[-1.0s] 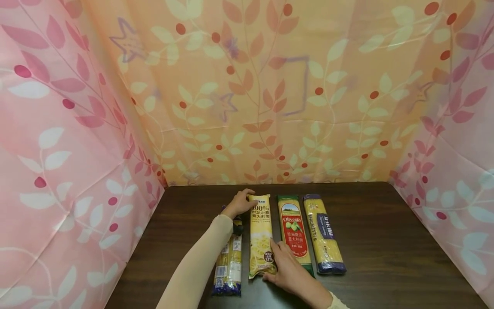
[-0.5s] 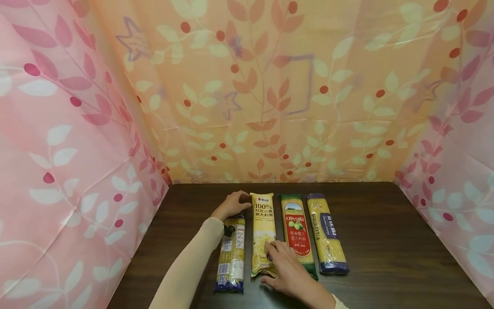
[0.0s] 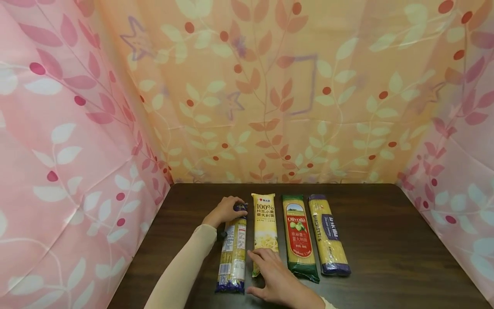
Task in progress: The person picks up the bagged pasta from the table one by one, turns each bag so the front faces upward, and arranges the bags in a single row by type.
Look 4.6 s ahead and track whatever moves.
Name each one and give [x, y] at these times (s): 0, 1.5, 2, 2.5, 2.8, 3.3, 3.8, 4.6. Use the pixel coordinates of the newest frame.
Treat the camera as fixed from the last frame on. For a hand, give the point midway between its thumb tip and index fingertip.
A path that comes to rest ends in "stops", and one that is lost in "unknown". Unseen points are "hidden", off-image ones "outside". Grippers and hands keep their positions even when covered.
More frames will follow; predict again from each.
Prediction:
clear spaghetti bag with blue ends: [234, 247] [234, 247] [232, 247] [234, 236] [241, 227] [248, 222] stops
left hand: [245, 209] [244, 212] [241, 211] [241, 193] [241, 184] [241, 180] stops
right hand: [245, 272] [237, 281] [235, 278] [236, 264] [242, 255] [256, 244] stops

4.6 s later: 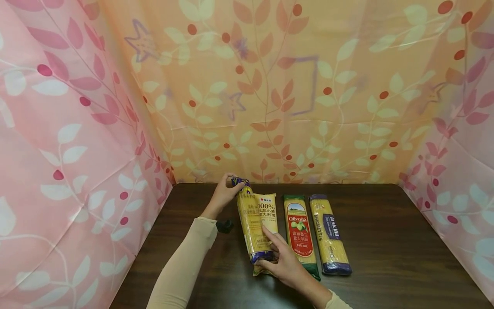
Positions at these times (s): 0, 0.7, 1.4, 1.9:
clear spaghetti bag with blue ends: [252, 221] [246, 225] [236, 228] [235, 230]
left hand: [240, 181] [237, 186] [233, 193] [234, 197]
right hand: [258, 244] [252, 248] [237, 251] [234, 252]

